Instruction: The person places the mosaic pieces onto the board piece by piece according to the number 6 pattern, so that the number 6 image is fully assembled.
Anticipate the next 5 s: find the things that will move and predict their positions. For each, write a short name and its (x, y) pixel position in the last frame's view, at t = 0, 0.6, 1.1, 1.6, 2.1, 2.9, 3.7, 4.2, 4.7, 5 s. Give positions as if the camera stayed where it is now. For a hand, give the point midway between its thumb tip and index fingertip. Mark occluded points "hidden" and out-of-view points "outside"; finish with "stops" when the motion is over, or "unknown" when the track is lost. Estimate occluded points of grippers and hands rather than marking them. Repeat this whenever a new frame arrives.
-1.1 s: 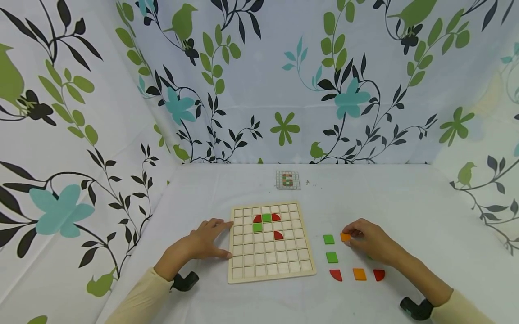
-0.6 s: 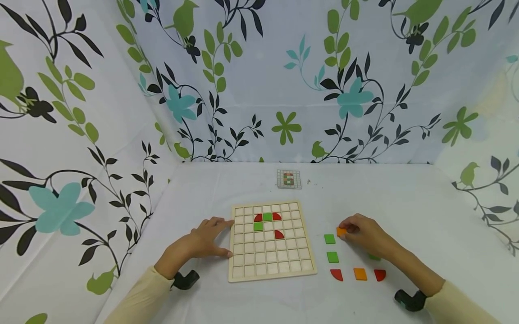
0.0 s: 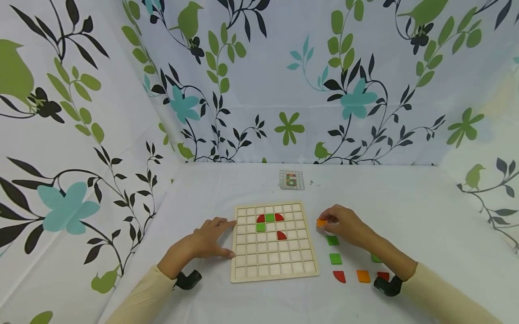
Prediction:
orange square tile: (322, 223) (287, 227) (276, 234) (272, 236) stops
right hand: (314, 223) (279, 228) (269, 235) (264, 238) (263, 238) (292, 215) (328, 231) (325, 238) (324, 238) (317, 235)

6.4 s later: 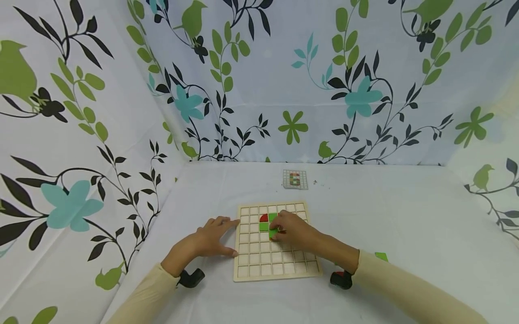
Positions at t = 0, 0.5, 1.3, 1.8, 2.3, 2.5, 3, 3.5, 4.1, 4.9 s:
green square tile: (273, 234) (267, 236) stops
green square tile: (381, 257) (381, 257) (381, 257) (381, 257) (381, 257) (381, 257) (381, 257) (380, 256) (347, 238) (296, 244)
right hand: (266, 235) (258, 238) (254, 241) (270, 230) (341, 221) (361, 234) (372, 258) (371, 258) (339, 240) (288, 246)

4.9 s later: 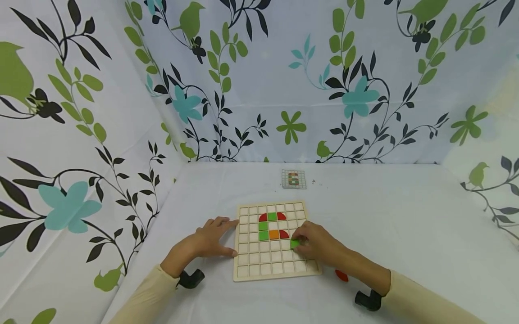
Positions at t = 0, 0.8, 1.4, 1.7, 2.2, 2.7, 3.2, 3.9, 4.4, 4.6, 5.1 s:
green square tile: (338, 258) (338, 258) (338, 258) (338, 258) (338, 258) (338, 258) (337, 255) (318, 238) (286, 237) (276, 241) (269, 244)
right hand: (287, 245) (278, 248) (275, 248) (286, 240) (325, 236) (330, 252) (329, 256) (310, 240) (278, 239) (268, 242) (261, 246)

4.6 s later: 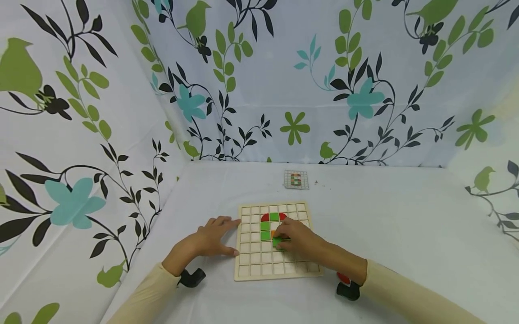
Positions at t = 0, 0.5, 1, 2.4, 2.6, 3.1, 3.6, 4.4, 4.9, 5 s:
green square tile: (277, 242) (270, 245) stops
red quarter-circle tile: (388, 280) (388, 280) (388, 280) (388, 280) (388, 280) (388, 280) (388, 280) (388, 277) (362, 256) (351, 255)
right hand: (269, 243) (262, 247) (257, 250) (314, 226) (337, 229) (375, 255) (379, 278) (375, 278) (351, 261) (342, 258)

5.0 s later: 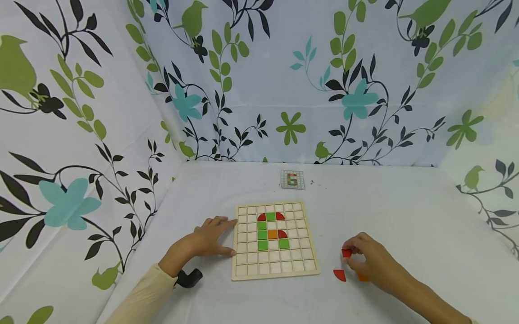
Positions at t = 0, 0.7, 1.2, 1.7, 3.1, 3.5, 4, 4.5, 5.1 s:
red quarter-circle tile: (346, 254) (291, 255) (286, 254) stops
orange square tile: (363, 277) (363, 277) (363, 277) (363, 277) (363, 277) (363, 277) (363, 277) (364, 277) (352, 266)
right hand: (337, 257) (283, 260) (276, 258) (274, 259) (318, 236) (347, 253) (354, 270) (356, 278) (346, 266)

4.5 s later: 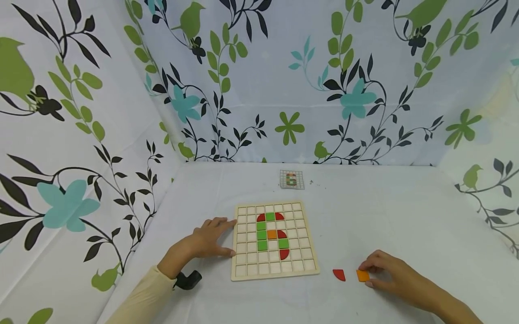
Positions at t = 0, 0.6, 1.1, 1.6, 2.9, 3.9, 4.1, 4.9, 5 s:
orange square tile: (363, 275) (352, 265) (314, 245) (281, 251) (272, 255) stops
right hand: (356, 276) (346, 265) (306, 246) (275, 252) (264, 259) (311, 243) (325, 250) (331, 273) (330, 272)

